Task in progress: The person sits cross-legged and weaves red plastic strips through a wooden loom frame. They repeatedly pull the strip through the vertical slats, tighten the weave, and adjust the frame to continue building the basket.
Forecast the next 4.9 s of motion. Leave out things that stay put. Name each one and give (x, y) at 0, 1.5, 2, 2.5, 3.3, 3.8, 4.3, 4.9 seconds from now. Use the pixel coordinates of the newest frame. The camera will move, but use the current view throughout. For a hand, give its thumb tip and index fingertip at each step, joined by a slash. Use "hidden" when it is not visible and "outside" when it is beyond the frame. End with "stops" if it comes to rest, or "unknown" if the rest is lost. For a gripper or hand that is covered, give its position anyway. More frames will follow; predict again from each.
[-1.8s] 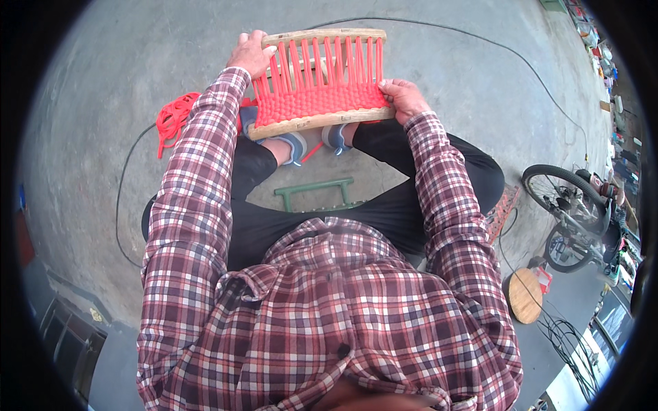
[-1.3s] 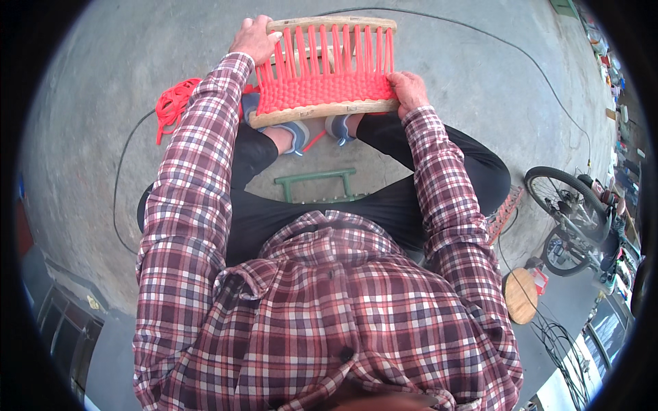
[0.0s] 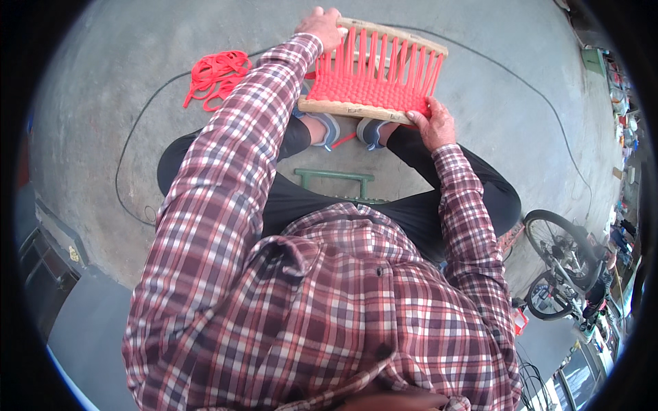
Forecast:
wooden frame with red weave: (374, 72) (367, 62) (369, 56) (359, 66) (354, 72) (356, 75) (356, 73) (361, 76)
long red plastic strip: (218, 77) (188, 78) (199, 72) (198, 84) (198, 84) (198, 84) (198, 84) (188, 84)
left hand: (346, 43)/(337, 29) (300, 61)/(298, 63) (300, 57)/(293, 61) (299, 65)/(298, 70) (286, 69)/(283, 73) (303, 75)/(293, 79) (296, 85)/(285, 84) (83, 97)/(87, 94)
right hand: (411, 114)/(427, 98) (309, 97)/(312, 60) (335, 83)/(351, 49) (410, 90)/(405, 93) (409, 85)/(403, 87) (408, 87)/(405, 90) (407, 92)/(403, 96) (421, 57)/(436, 47)

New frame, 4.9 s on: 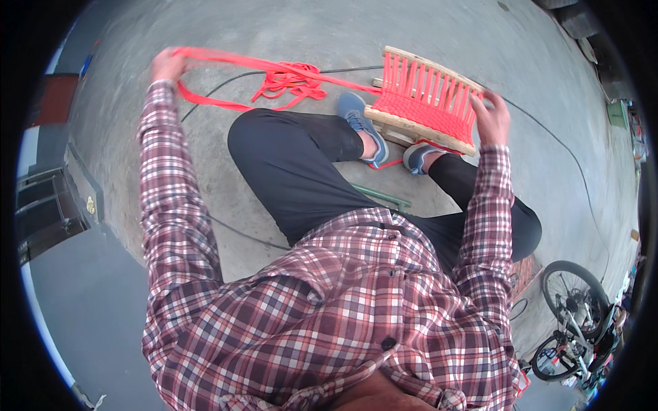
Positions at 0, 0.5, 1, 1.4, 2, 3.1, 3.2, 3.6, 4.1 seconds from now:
long red plastic strip: (283, 76) (299, 75) (316, 102) (287, 92) (336, 32) (334, 96) (351, 87) (353, 105) (284, 87)
left hand: (187, 48)/(189, 49) (263, 53)/(260, 53) (325, 73)/(326, 73) (236, 71)/(240, 78) (306, 41)/(302, 46) (362, 82)/(350, 87) (375, 66)/(371, 75) (386, 51)/(387, 56) (388, 64)/(386, 72)
right hand: (471, 97)/(483, 92) (402, 35)/(395, 36) (323, 85)/(317, 54) (400, 48)/(397, 48) (373, 33)/(370, 36) (359, 94)/(356, 98) (363, 86)/(358, 92) (406, 42)/(395, 41) (394, 86)/(400, 77)

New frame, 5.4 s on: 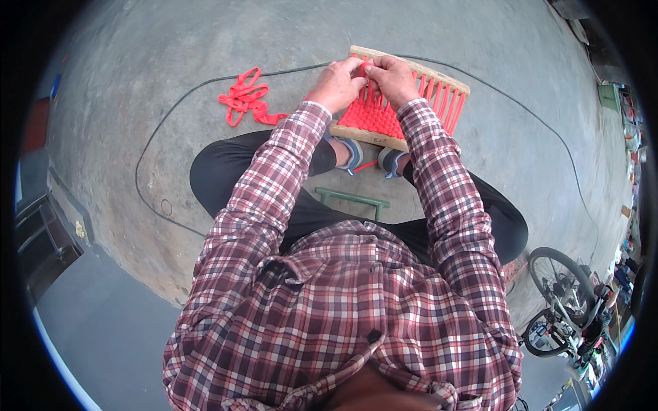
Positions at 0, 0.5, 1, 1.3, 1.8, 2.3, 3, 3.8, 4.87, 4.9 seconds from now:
left hand: (366, 77)/(361, 70) (362, 69)/(360, 67) (366, 78)/(364, 78) (364, 74)/(363, 72) (372, 73)/(372, 72) (367, 90)/(364, 89) (379, 83)/(379, 76) (370, 91)/(367, 91) stops
right hand: (368, 67)/(365, 67) (366, 80)/(368, 85) (376, 76)/(374, 71) (377, 75)/(376, 72) (373, 80)/(374, 86) (378, 81)/(376, 85) (387, 77)/(385, 84) (382, 84)/(382, 88) (378, 91)/(379, 98) (378, 91)/(379, 98)

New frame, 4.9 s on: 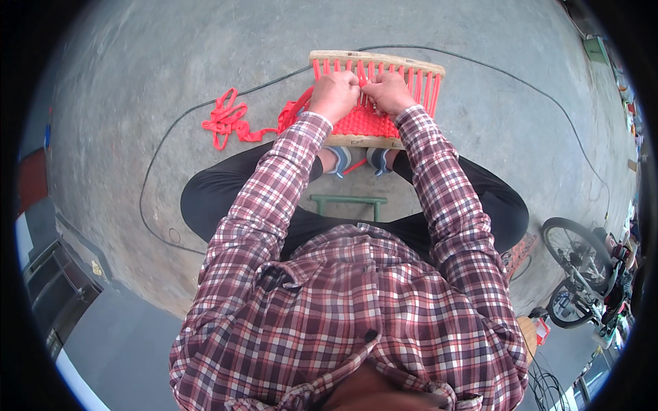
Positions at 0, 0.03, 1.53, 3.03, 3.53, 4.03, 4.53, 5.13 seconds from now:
long red plastic strip: (227, 119) (227, 120) (226, 125) (226, 132) (226, 130) (227, 138) (228, 133) (224, 137)
left hand: (357, 85)/(356, 83) (357, 87)/(355, 85) (360, 94)/(358, 94) (362, 97)/(362, 96) (366, 96)/(364, 95) (374, 88)/(374, 85) (372, 82)/(372, 81) (366, 105)/(367, 107)
right hand: (364, 85)/(367, 92) (364, 85)/(366, 92) (370, 90)/(368, 93) (371, 92)/(373, 98) (377, 92)/(377, 91) (383, 79)/(385, 82) (373, 97)/(378, 97) (376, 99)/(374, 101)

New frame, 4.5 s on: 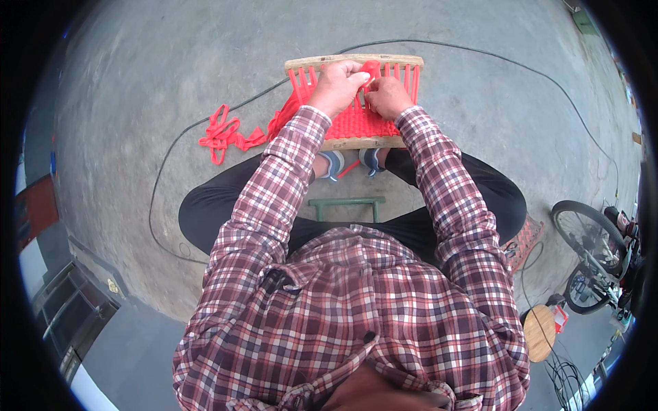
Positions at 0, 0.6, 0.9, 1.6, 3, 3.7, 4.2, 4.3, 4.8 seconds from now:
left hand: (366, 78)/(365, 77) (360, 101)/(362, 102) (366, 91)/(364, 89) (376, 75)/(376, 76) (383, 80)/(381, 78) (368, 98)/(368, 98) (375, 101)/(376, 100) (374, 101)/(374, 100) (384, 83)/(378, 88)
right hand: (368, 92)/(374, 92) (370, 95)/(369, 96) (376, 91)/(376, 87) (374, 93)/(376, 95) (394, 75)/(391, 77) (381, 89)/(381, 95) (384, 98)/(378, 93) (385, 95)/(381, 92) (390, 88)/(390, 90)

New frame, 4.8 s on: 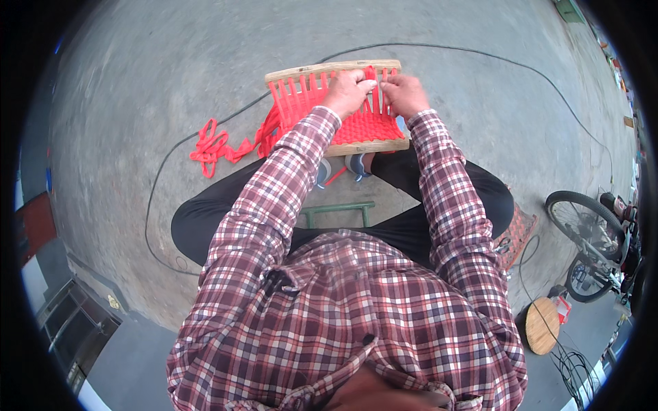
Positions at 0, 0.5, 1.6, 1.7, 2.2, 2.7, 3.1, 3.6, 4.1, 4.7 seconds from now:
left hand: (374, 82)/(368, 88) (366, 92)/(367, 92) (380, 85)/(378, 83) (379, 87)/(377, 83) (367, 99)/(366, 98) (375, 91)/(371, 92) (363, 96)/(361, 96) (371, 95)/(369, 94) (382, 89)/(380, 86) (377, 92)/(373, 93)

